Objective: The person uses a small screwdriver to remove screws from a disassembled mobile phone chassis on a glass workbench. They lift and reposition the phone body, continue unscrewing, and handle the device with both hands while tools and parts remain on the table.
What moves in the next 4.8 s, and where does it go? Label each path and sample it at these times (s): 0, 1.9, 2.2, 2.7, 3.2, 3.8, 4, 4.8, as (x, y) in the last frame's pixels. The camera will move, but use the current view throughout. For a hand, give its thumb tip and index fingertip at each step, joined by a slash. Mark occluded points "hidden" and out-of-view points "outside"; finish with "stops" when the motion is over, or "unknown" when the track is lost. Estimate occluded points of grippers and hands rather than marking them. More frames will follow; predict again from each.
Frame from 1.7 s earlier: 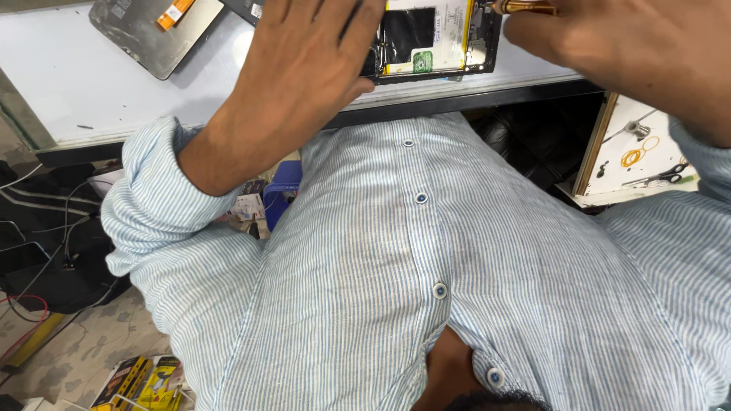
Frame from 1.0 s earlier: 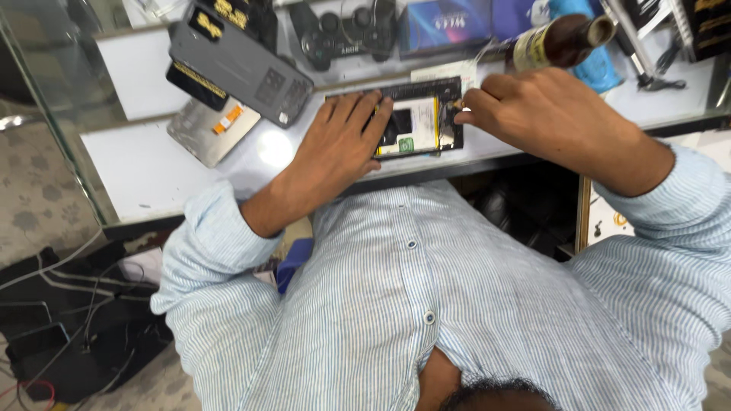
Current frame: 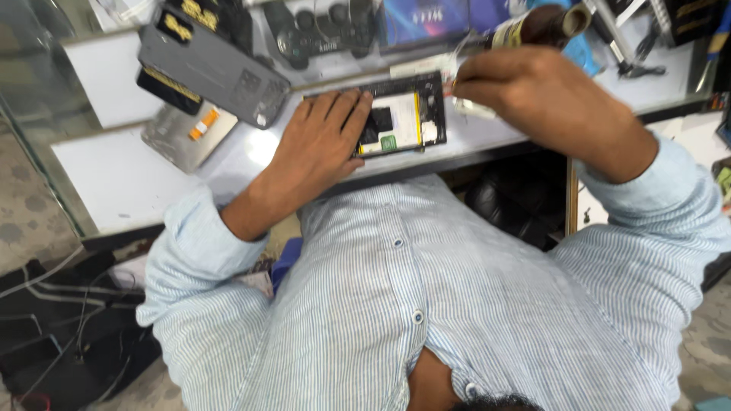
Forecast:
small gold screwdriver: (466, 80) (481, 79) (490, 80) (445, 88) (449, 85) (454, 82) (456, 89) (445, 96)
right hand: (475, 97)/(451, 84) (474, 88)/(463, 85) (475, 89)/(464, 86) (459, 96)/(462, 83) (474, 73)/(483, 78) (468, 92)/(449, 76) (468, 103)/(444, 88) (459, 103)/(455, 82)

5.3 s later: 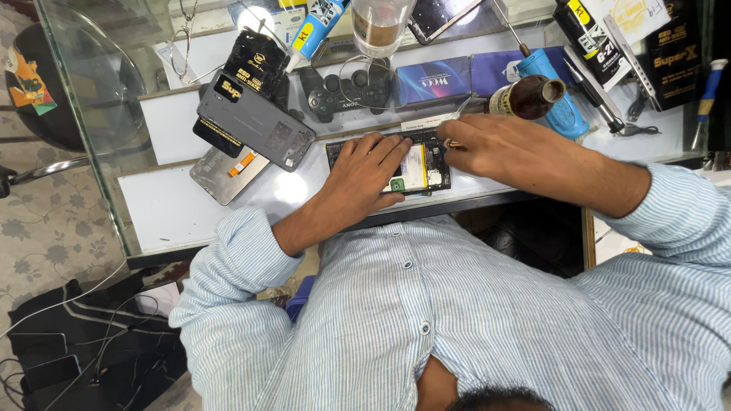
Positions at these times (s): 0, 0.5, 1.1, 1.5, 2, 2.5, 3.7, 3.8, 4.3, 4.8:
small gold screwdriver: (457, 144) (459, 144) (465, 143) (500, 154) (481, 165) hidden (449, 160) (452, 165) (457, 162) (462, 167)
left hand: (402, 202)/(409, 139) (399, 205)/(408, 143) (408, 192)/(407, 134) (436, 171)/(438, 138) (437, 191)/(442, 141) (440, 192)/(441, 147) (432, 195)/(438, 149) (435, 195)/(442, 142) stops
right hand: (471, 153)/(451, 144) (473, 151)/(453, 135) (480, 157)/(463, 146) (492, 161)/(501, 154) (489, 163)/(481, 164) (461, 163)/(481, 160) (471, 166)/(459, 148) (469, 180)/(456, 168) (472, 171)/(457, 156) (472, 179)/(456, 166)

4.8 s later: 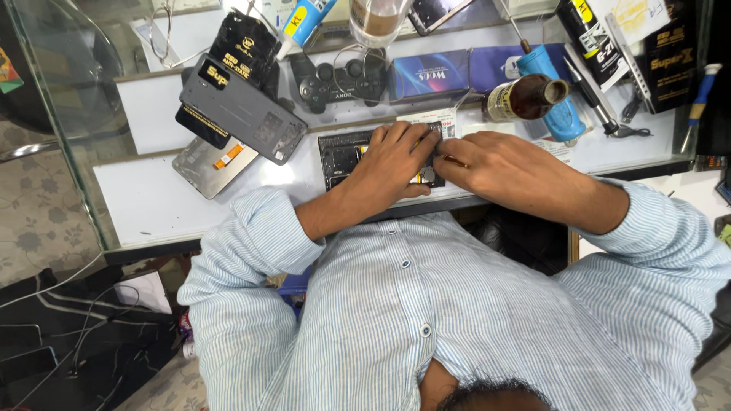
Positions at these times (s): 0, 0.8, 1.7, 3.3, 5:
small gold screwdriver: (457, 162) (463, 159) (474, 167) (450, 171) (462, 173)
left hand: (427, 196)/(436, 134) (426, 198)/(435, 137) (418, 191)/(424, 136) (420, 182)/(420, 145) unknown
right hand: (467, 174)/(452, 161) (473, 172)/(450, 156) (461, 169)/(460, 163) (464, 186)/(475, 177) (471, 184)/(460, 176)

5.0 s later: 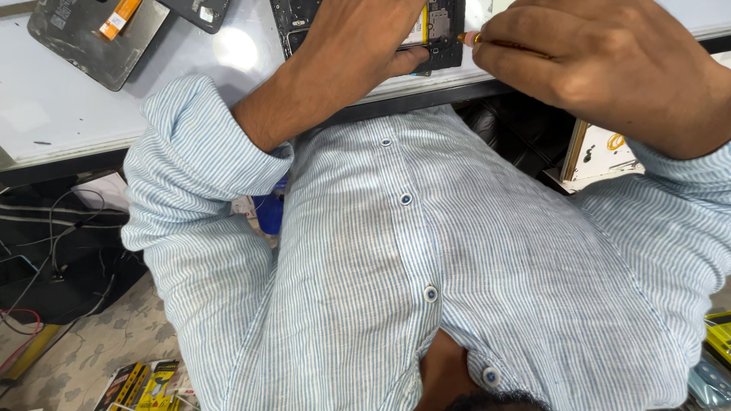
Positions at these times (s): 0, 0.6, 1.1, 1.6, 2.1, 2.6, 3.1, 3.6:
opened black phone chassis: hidden (376, 34) (377, 30) (371, 10) stops
small gold screwdriver: (493, 42) (478, 44) (447, 42) (453, 56) (450, 34) (455, 46) (459, 58) (453, 35)
right hand: (505, 62)/(489, 49) (491, 66)/(469, 50) (502, 56)/(488, 46) (488, 60)/(485, 50) (472, 59)/(465, 27) (485, 64)/(479, 35) (490, 67)/(467, 43) (483, 68)/(472, 40)

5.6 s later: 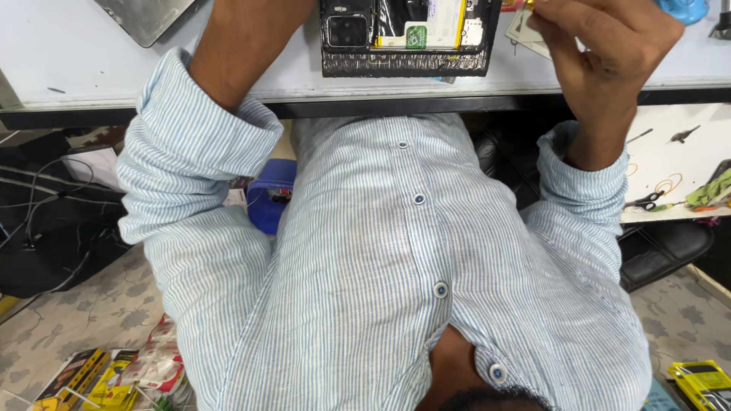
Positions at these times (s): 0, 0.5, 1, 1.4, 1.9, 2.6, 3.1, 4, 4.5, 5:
opened black phone chassis: hidden hidden hidden (406, 15) (377, 2) outside (355, 5) (354, 4) (362, 15) (370, 25)
small gold screwdriver: (535, 6) (571, 15) (608, 25) (597, 26) (573, 8) outside outside outside outside outside
right hand: (540, 15)/(543, 0) (568, 9)/outside (627, 21)/(585, 27) (604, 45)/(571, 49) (555, 33)/(535, 38) (518, 5)/(491, 12) (500, 17)/(488, 10) (527, 32)/(503, 41) (522, 30)/(498, 46) (503, 11)/(507, 10)

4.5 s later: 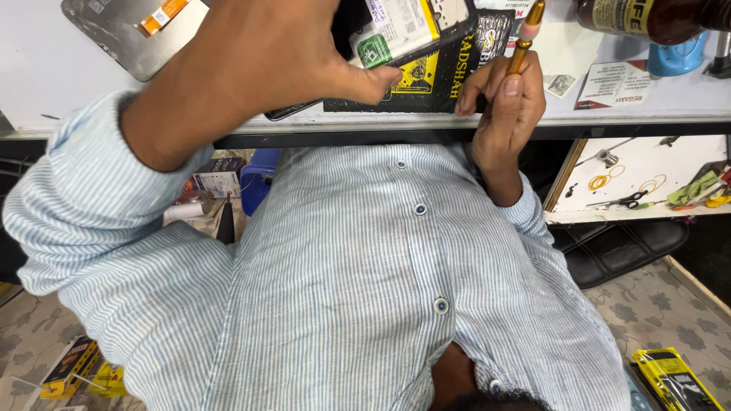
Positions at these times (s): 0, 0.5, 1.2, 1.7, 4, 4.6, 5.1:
opened black phone chassis: (362, 43) (369, 54) (361, 34) (370, 39) (424, 61) (418, 57) (349, 51)
small gold screwdriver: (527, 37) (540, 36) (492, 20) (458, 29) (536, 63) (577, 49) (543, 61)
right hand: (520, 70)/(494, 80) (503, 54)/(506, 49) (467, 18)/(489, 22) (472, 36)/(485, 42) (515, 43)/(534, 38) (536, 65)/(548, 40) (541, 72)/(555, 55)

